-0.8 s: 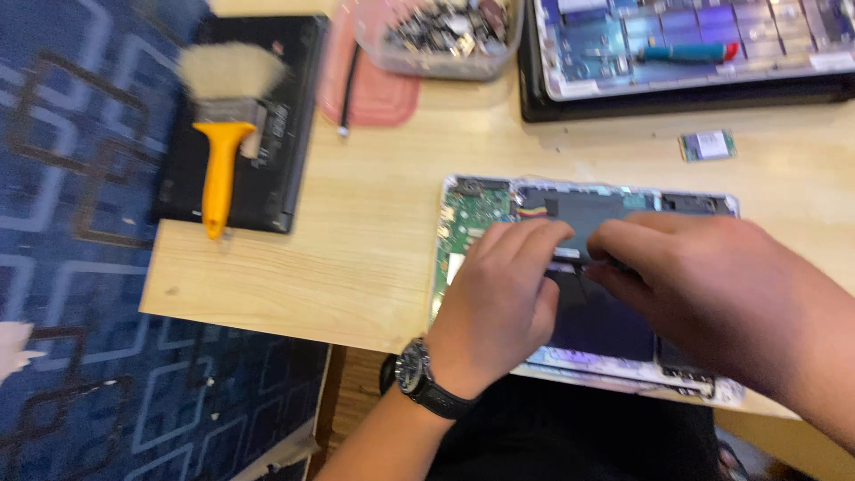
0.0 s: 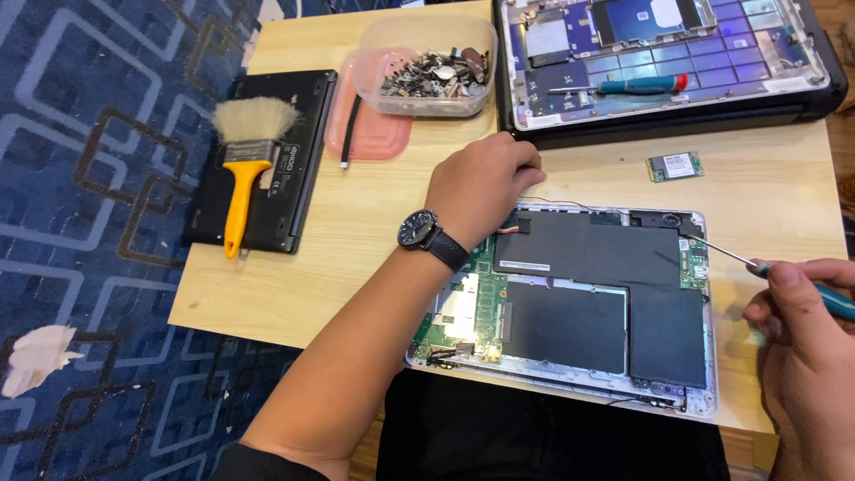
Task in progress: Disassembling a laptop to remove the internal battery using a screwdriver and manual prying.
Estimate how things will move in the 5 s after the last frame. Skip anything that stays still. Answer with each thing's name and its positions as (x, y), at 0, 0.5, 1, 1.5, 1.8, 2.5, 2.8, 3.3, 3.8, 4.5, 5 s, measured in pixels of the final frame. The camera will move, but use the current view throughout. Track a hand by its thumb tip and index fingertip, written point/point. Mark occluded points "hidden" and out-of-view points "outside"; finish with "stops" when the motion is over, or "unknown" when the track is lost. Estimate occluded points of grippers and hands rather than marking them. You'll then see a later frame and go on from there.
teal-handled precision screwdriver: (782, 277) (769, 269) (775, 276) (784, 271) (832, 137) (714, 182) stops
left hand: (540, 168)/(532, 178) (526, 153)/(525, 160) (586, 205)/(600, 187) (621, 199)/(638, 190) (594, 191)/(610, 178) (584, 214)/(618, 191) (591, 219)/(622, 190) (593, 217)/(624, 189) (590, 217)/(624, 187) (585, 213)/(621, 183) (581, 213)/(620, 184)
right hand: (782, 264)/(793, 269) (783, 273)/(789, 276) (774, 267)/(782, 274) (785, 262)/(793, 270) (819, 136)/(793, 147) (673, 193)/(694, 180) (669, 200)/(690, 179) (667, 193)/(703, 149) stops

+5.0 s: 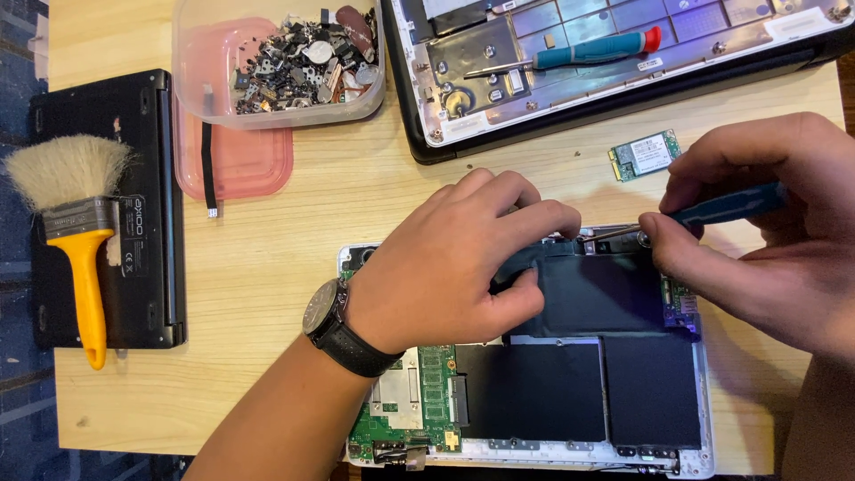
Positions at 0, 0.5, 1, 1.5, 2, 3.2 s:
teal-handled precision screwdriver: (692, 216) (677, 219) (651, 228) (627, 236) (604, 244) (735, 228)
left hand: (527, 280)/(574, 231) (526, 281)/(572, 230) (535, 286)/(563, 233) (532, 289)/(561, 231) (530, 286)/(552, 229) (531, 282)/(572, 223)
right hand: (644, 230)/(684, 171) (634, 233)/(655, 178) (606, 238)/(650, 255) (576, 224)/(649, 237) (605, 247)/(617, 240) (670, 205)/(691, 196)

